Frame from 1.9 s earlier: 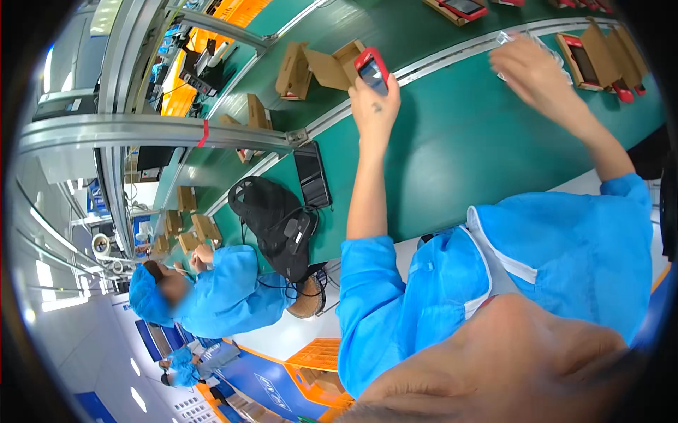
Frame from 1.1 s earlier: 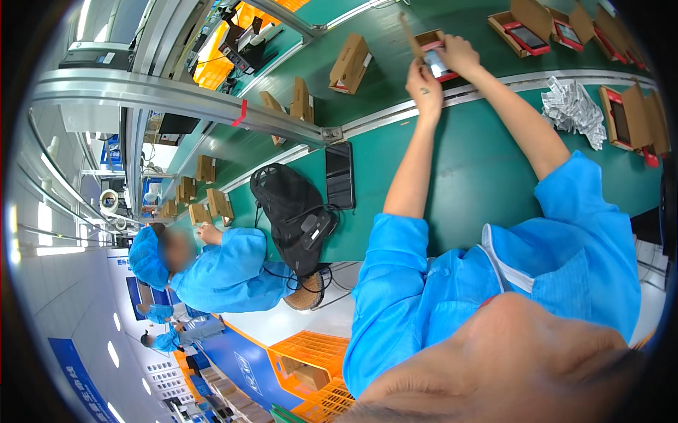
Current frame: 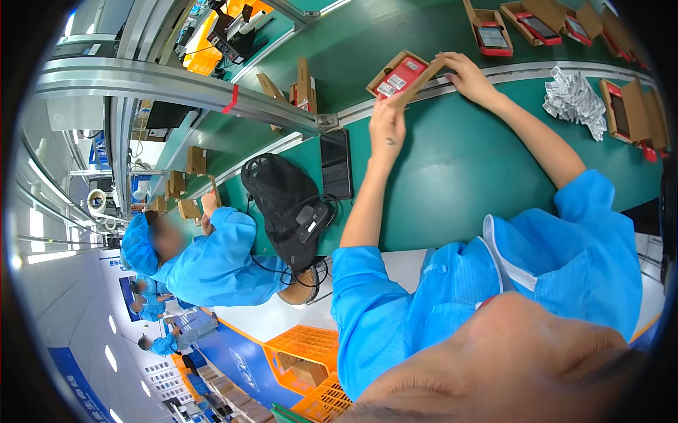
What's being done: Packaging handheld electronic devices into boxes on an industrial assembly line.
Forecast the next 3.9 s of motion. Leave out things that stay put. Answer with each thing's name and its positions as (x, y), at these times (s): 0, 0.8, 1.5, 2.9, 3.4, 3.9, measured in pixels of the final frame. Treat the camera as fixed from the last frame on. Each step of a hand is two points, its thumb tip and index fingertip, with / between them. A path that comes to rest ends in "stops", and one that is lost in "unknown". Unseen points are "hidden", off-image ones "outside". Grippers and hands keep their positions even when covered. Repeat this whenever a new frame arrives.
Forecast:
red handheld device: (399, 78) (387, 147) (384, 118) (404, 93) (397, 86) (392, 92)
brown cardboard box: (407, 80) (408, 114) (420, 42) (442, 62) stops
left hand: (399, 109)/(401, 100) (378, 112)/(402, 103) (358, 115)/(382, 99) (394, 80)/(378, 97) (387, 75)/(380, 94) (385, 83)/(379, 101)
right hand: (446, 76)/(436, 64) (404, 80)/(407, 85) (447, 54)/(435, 38) (430, 105)/(423, 86) (442, 99)/(427, 86) (431, 100)/(424, 88)

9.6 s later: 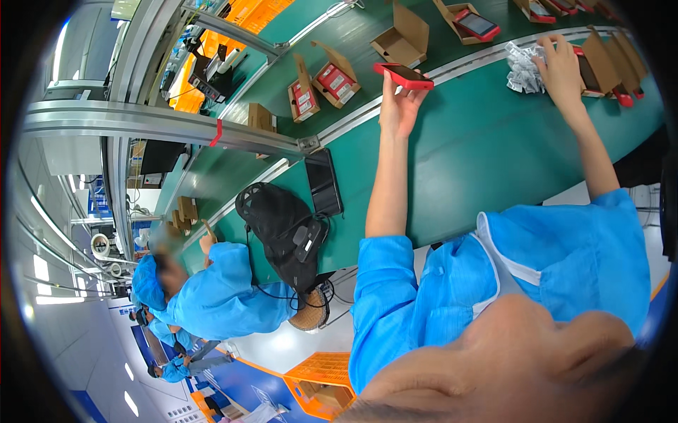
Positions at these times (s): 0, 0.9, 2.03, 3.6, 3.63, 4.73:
red handheld device: (404, 76) (430, 39) (430, 39) (430, 39) (430, 39) (421, 96)
red handheld device: (337, 84) (352, 74) (368, 83) (387, 64) (385, 66) (395, 64)
brown cardboard box: (335, 78) (352, 67) (372, 55) (382, 52) (380, 52) (386, 50)
left hand: (383, 75)/(404, 70) (359, 96)/(357, 94) (361, 80)/(373, 77) (365, 63)/(386, 56) (366, 66)/(385, 60) (429, 98)/(430, 84)
right hand: (540, 50)/(542, 42) (376, 70)/(387, 63) (421, 69)/(417, 67) (507, 55)/(511, 40) (485, 61)/(488, 53) (461, 106)/(453, 121)

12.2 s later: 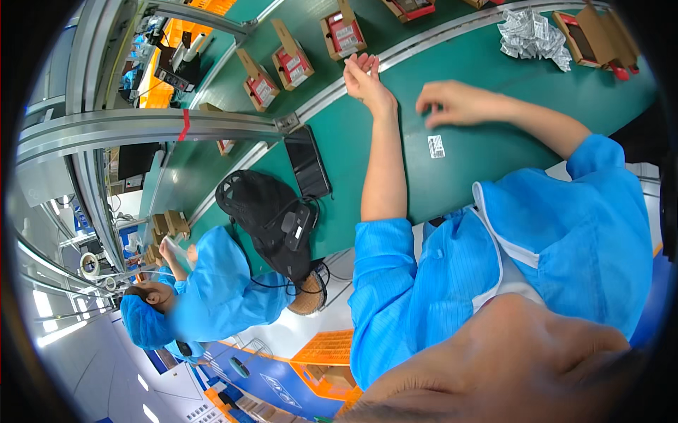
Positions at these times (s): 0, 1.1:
left hand: (371, 69)/(375, 64) (356, 59)/(365, 56)
right hand: (438, 128)/(428, 117) (443, 156)/(442, 148)

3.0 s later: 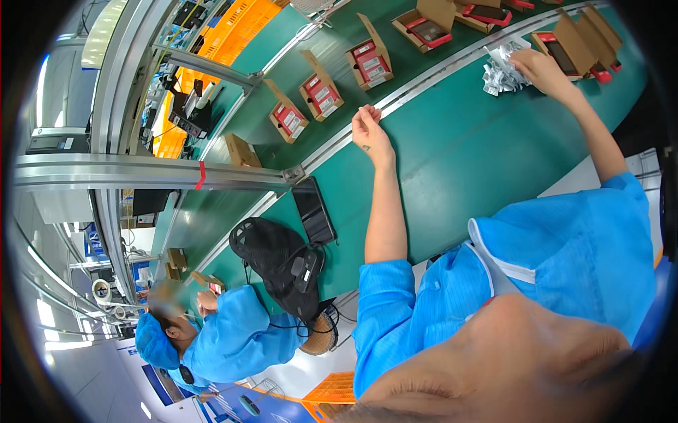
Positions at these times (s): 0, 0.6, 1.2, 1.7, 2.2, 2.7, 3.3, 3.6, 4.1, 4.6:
red handheld device: (487, 14) (487, 14) (487, 14) (487, 14) (487, 14) outside outside outside (536, 2) (517, 0)
cardboard box with red device: (370, 60) (361, 74) (268, 141) (262, 130) stops
cardboard box with red device: (320, 91) (320, 105) (240, 182) (249, 123) stops
cardboard box with red device: (287, 116) (287, 116) (229, 196) (223, 189) stops
small white barcode label: hidden hidden hidden (334, 113) (500, 86) (525, 20) hidden hidden hidden hidden
left hand: (377, 98)/(385, 97) (366, 118)/(377, 116) (372, 123)/(365, 117) (340, 120)/(342, 108) (492, 77)/(492, 73) (556, 45)/(556, 41) (560, 45)/(564, 40) (540, 37)/(540, 36) (547, 30)/outside (532, 15)/outside
right hand: (542, 84)/(541, 84) (371, 70)/(372, 61) (279, 155)/(269, 133) (327, 86)/(331, 94) (531, 5)/(528, 2) outside outside outside outside outside

